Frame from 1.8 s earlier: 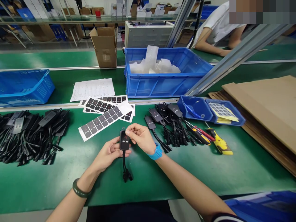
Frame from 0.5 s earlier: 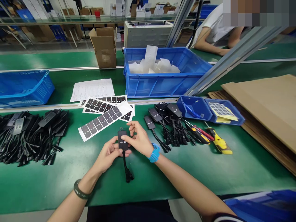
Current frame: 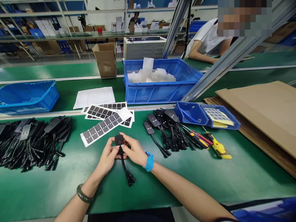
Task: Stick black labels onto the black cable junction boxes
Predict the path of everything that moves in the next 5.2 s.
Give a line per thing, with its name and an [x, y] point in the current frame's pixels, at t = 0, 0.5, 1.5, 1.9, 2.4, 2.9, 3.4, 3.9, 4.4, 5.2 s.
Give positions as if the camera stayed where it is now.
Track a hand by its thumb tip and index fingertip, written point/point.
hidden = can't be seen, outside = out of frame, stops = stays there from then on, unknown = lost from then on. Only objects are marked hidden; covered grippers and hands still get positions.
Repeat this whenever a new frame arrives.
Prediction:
black cable junction box: [119, 141] hidden hidden hidden [141, 126] stops
black cable junction box: hidden hidden hidden [97, 135] [121, 143] [121, 142] [122, 143] [121, 144] [117, 141] hidden
black label: [119, 141] hidden hidden hidden [141, 126] stops
black label: [117, 118] [117, 118] [125, 127] [124, 138] [122, 143] [122, 143] [123, 144] [122, 145] [117, 141] hidden
left hand: [121, 145]/[120, 140] [113, 142]/[112, 134] [47, 129]/[39, 123] [108, 137]/[105, 130] [125, 152]/[122, 139] [125, 153]/[123, 139] [125, 152]/[123, 139] [126, 153]/[124, 140] [118, 143]/[118, 139] [111, 141]/[110, 133]
right hand: [122, 146]/[117, 132] [135, 129]/[130, 119] [133, 120]/[134, 123] [129, 127]/[131, 131] [124, 135]/[126, 137] [123, 136]/[126, 138] [124, 137]/[126, 139] [124, 138]/[125, 137] [119, 148]/[116, 132] unknown

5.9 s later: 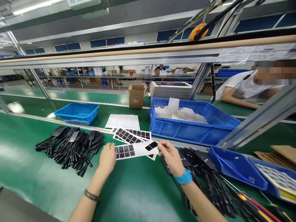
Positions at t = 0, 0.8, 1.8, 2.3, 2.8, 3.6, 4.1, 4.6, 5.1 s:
black cable junction box: hidden [139, 154] [154, 163] [155, 164] [149, 162] [180, 156] [178, 158] stops
black label: [151, 146] [155, 166] [151, 171] [151, 171] [145, 165] [165, 161] [178, 158] stops
black label: [132, 150] [132, 150] [132, 150] [132, 150] [132, 150] [132, 150] [132, 150] [150, 159] [151, 164]
left hand: [113, 150]/[113, 143] [137, 160]/[134, 157] [151, 182]/[147, 173] [150, 183]/[148, 175] [142, 171]/[140, 169] [130, 166]/[129, 157] [128, 166]/[126, 157] unknown
right hand: [157, 144]/[157, 147] [158, 158]/[158, 163] [149, 166]/[151, 169] [148, 168]/[151, 167] [142, 176]/[140, 161] [173, 168]/[172, 154] [132, 147]/[131, 147] [158, 158]/[157, 160] [158, 163]/[157, 165]

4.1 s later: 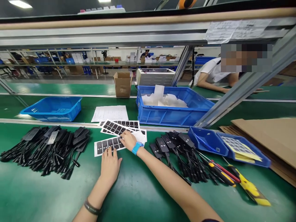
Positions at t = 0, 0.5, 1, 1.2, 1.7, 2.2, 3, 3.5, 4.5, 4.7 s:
black cable junction box: hidden hidden hidden [62, 139] [134, 154] [147, 160] [147, 162] [142, 158] [173, 138] [171, 141]
black label: [121, 142] [139, 149] [141, 154] [142, 152] [145, 158] [144, 163] [144, 165] [139, 159] [165, 144] [171, 141]
right hand: [121, 138]/[121, 138] [146, 146]/[146, 148] [146, 151]/[146, 153] [147, 150]/[147, 151] [146, 151]/[147, 154] [140, 156]/[141, 158] [139, 160]/[140, 157] [132, 171]/[135, 152] [160, 144]/[158, 133] [128, 139]/[125, 136]

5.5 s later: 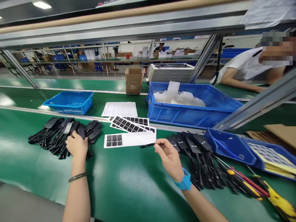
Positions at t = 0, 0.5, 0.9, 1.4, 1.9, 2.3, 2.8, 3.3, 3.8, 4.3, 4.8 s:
black cable junction box: [107, 136] [126, 140] [145, 157] [147, 159] [147, 160] [141, 154] [140, 154] [182, 138] [184, 144] stops
black label: [148, 146] [149, 151] [147, 157] [147, 160] [146, 161] [141, 153] [140, 153] [162, 148] [184, 144] stops
black label: [120, 140] [120, 140] [120, 140] [120, 140] [120, 140] [120, 140] [120, 140] [120, 140] [120, 140] [142, 150] [147, 152]
right hand: [155, 144]/[155, 144] [154, 146]/[154, 149] [147, 150]/[147, 152] [146, 152]/[146, 155] [145, 154]/[146, 155] [138, 165]/[140, 148] [138, 162]/[136, 146] [167, 143]/[164, 135] [120, 138]/[121, 136] [149, 148]/[148, 149] [152, 147]/[152, 151]

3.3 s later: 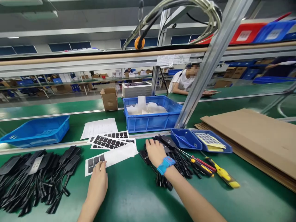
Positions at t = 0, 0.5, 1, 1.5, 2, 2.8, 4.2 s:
black cable junction box: hidden hidden hidden [104, 160] [125, 172] [126, 172] [122, 171]
black label: [140, 157] [155, 148] stops
black label: [102, 159] [102, 159] [121, 165] [126, 165] [124, 169] [126, 172] [122, 169]
left hand: [101, 173]/[105, 163] [94, 171]/[98, 170] [71, 165]/[64, 161] [106, 163]/[105, 160] [126, 181]/[123, 170] [127, 181]/[125, 172] [122, 174]/[120, 173]
right hand: [145, 150]/[142, 144] [103, 158]/[103, 157] [128, 160]/[128, 162] [130, 158]/[131, 162] [127, 162]/[129, 165] [126, 165]/[128, 167] [124, 176]/[118, 169]

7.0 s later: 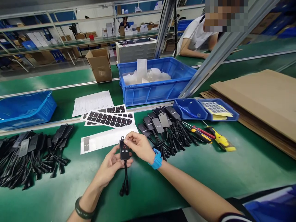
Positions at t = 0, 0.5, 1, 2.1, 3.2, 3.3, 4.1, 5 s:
black cable junction box: [124, 150] [125, 150] [124, 150] [123, 138] [156, 119] stops
black cable junction box: hidden hidden hidden hidden hidden hidden [102, 137] [124, 148]
black cable junction box: hidden hidden hidden hidden hidden hidden [82, 166] [92, 178]
black label: [125, 150] [125, 150] [124, 151] [123, 138] [156, 119] stops
black label: [86, 144] [86, 144] [86, 144] [86, 144] [91, 144] [100, 141] [126, 139] [124, 148]
left hand: [127, 158]/[125, 146] [127, 157]/[126, 146] [126, 157]/[125, 147] [117, 147]/[118, 138] unknown
right hand: [124, 140]/[126, 142] [124, 141]/[126, 142] [124, 142]/[125, 138] [127, 145]/[123, 129] [97, 138]/[96, 140] [106, 136]/[105, 138] [130, 132]/[132, 135] [123, 140]/[125, 141]

